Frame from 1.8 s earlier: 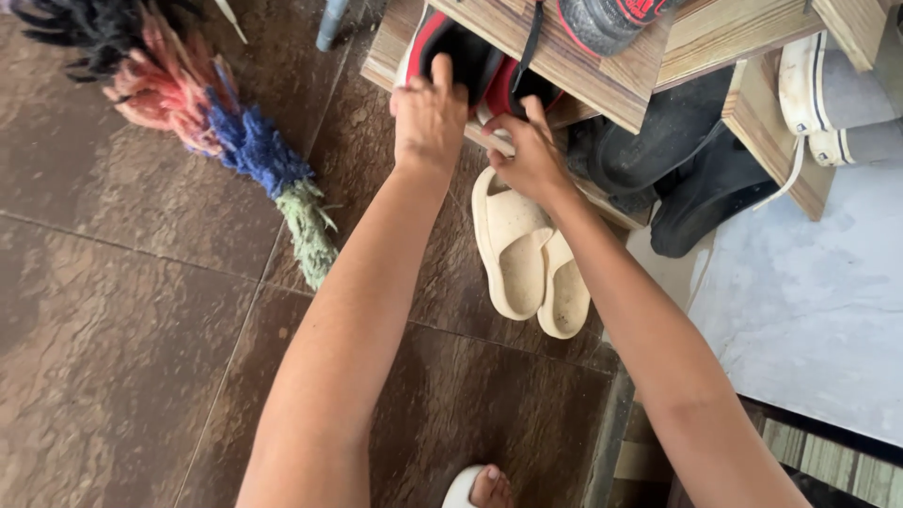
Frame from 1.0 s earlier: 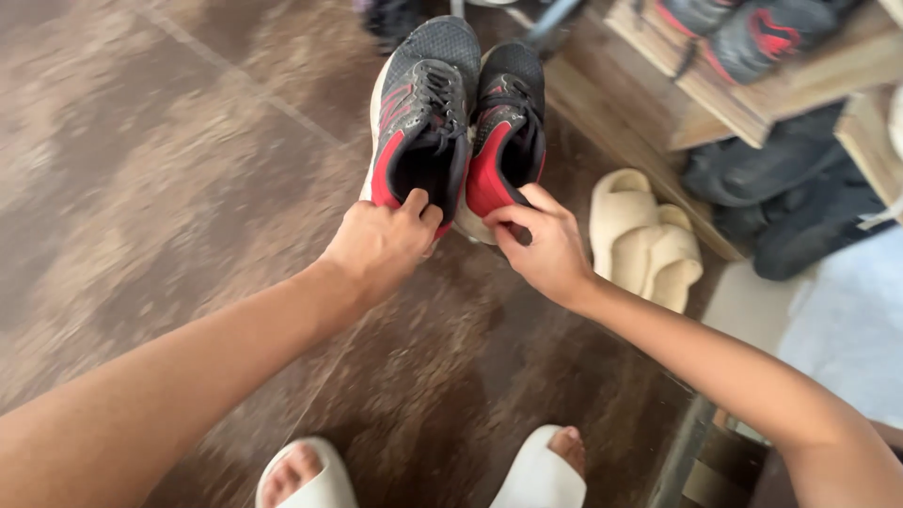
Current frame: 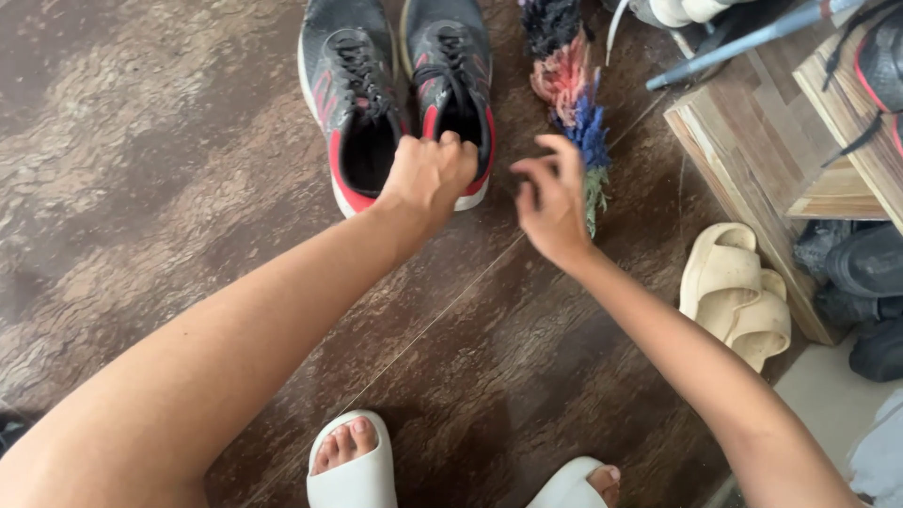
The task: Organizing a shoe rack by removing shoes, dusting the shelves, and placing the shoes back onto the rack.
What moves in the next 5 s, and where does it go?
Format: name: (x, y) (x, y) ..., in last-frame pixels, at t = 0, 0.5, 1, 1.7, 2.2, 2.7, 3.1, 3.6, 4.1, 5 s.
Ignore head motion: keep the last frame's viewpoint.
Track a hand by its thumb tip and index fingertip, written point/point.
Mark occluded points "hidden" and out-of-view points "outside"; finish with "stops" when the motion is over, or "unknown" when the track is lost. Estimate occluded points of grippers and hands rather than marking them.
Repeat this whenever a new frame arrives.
multicolored yarn duster: (567, 85) (567, 85) (607, 145) (692, 205) (770, 234) (744, 188) (795, 194) (797, 181) (779, 170) (602, 206)
left hand: (440, 185)/(453, 161) (556, 219)/(557, 199) (598, 243)/(576, 182) (682, 320)/(692, 311) (678, 282)/(680, 272) (675, 276)/(678, 267) (672, 273)/(674, 264) (669, 269)/(667, 259) (667, 264)/(668, 255) (618, 261)/(618, 245)
right hand: (526, 190)/(518, 172) (579, 246)/(591, 230) (600, 273)/(600, 250) (702, 289)/(689, 294) (767, 334)/(781, 326) (713, 265)/(702, 256) (743, 256)/(734, 253) (738, 227)/(727, 236) (727, 235)/(720, 232) (638, 351)/(636, 334)

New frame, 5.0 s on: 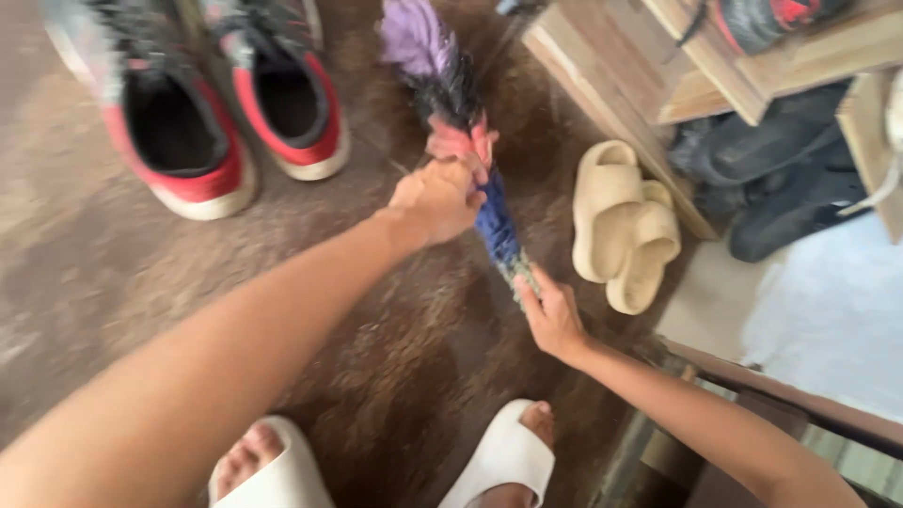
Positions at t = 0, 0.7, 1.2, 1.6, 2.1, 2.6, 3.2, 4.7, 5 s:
grey and red sneaker: (148, 92) (148, 92) (148, 92) (148, 92) (148, 92) (148, 92) (148, 92) (235, 87) (388, 88)
grey and red sneaker: (278, 78) (278, 78) (263, 52) (364, 65) (611, 112) (619, 106) (619, 111) (639, 102) (639, 102)
multicolored yarn duster: (460, 141) (398, 105) stops
left hand: (476, 193)/(474, 176) (301, 175)/(297, 163) (306, 175)/(296, 168) (385, 181)/(385, 174) (556, 197)/(609, 149) (579, 163)/(615, 118) (569, 155)/(592, 107) (271, 163)/(201, 128) (403, 169)/(341, 120)
right hand: (519, 280)/(518, 265) (320, 180)/(301, 122) (331, 177)/(324, 149) (412, 179)/(413, 158) (587, 183)/(604, 173) (617, 121)/(633, 118) (617, 104)/(639, 100) (287, 200)/(285, 165) (412, 203)/(419, 178)

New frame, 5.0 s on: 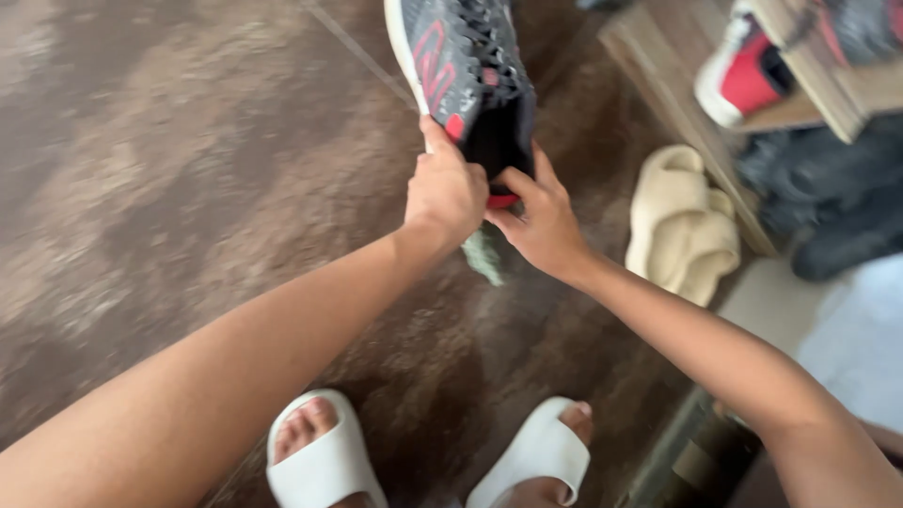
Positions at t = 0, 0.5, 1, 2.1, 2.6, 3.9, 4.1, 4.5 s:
grey and red sneaker: (468, 85) (655, 115) hidden (691, 71) stops
grey two-strap perforated sandal: (840, 158) (840, 158) (840, 158) (840, 158) (802, 174) (367, 109) (281, 85) (221, 94)
grey two-strap perforated sandal: (849, 237) (849, 237) (849, 237) (849, 237) (839, 244) (477, 161) (381, 106) (305, 69)
left hand: (475, 170)/(413, 114) (660, 174)/(622, 115) (663, 131)/(655, 98) (694, 205)/(670, 177) (726, 181)/(711, 178) (364, 248)/(359, 242) (314, 220)/(312, 220) (313, 202)/(320, 248)
right hand: (483, 209)/(492, 182) (657, 180)/(675, 170) (668, 89)/(669, 102) (734, 289)/(717, 284) (757, 272)/(746, 270) (455, 260)/(456, 229) (404, 214)/(405, 181) (371, 178)/(377, 148)

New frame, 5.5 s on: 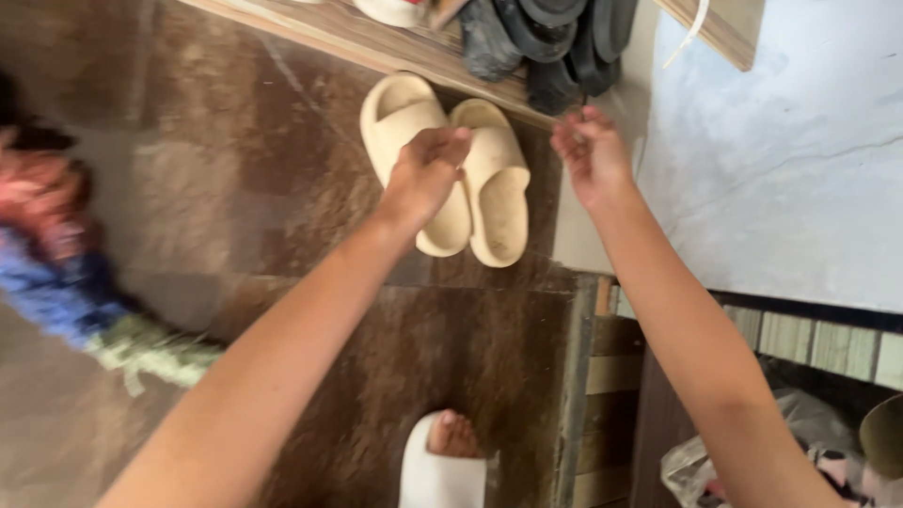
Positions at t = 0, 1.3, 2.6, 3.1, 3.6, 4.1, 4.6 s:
plain grey slide sandal: (547, 17) (558, 13) (127, 270) outside outside stops
plain grey slide sandal: (607, 35) (609, 59) (343, 281) outside outside stops
left hand: (463, 133)/(465, 132) (557, 9)/(536, 31) outside/(199, 500) outside outside (23, 453)/(90, 407) (499, 181)/(489, 174)
right hand: (574, 124)/(580, 110) (610, 89)/(605, 94) (368, 457)/(346, 438) outside outside (132, 311)/(112, 274) (579, 157)/(576, 144)

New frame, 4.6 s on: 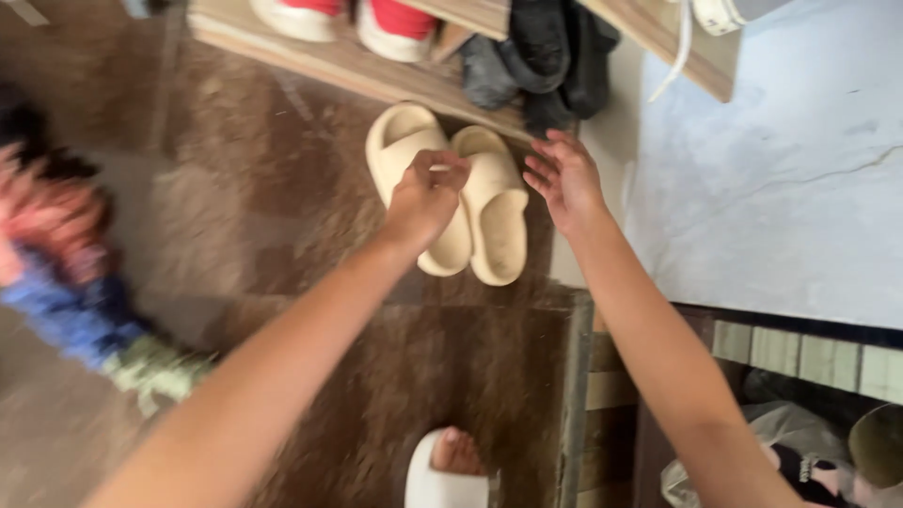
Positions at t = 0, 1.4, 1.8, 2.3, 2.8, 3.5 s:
black slide with embossed logo: (536, 45) (516, 134) (377, 233) (127, 189) (94, 202) (94, 202)
black slide with embossed logo: (590, 63) (598, 150) (472, 264) (219, 215) (219, 184) (219, 184)
left hand: (464, 165)/(457, 161) (531, 226)/(530, 230) (429, 333)/(439, 335) (230, 292)/(243, 310) (353, 230)/(352, 231) (454, 127)/(467, 66)
right hand: (546, 145)/(544, 132) (599, 221)/(590, 224) (523, 302)/(521, 315) (336, 278)/(359, 278) (391, 189)/(379, 185) (512, 130)/(522, 87)

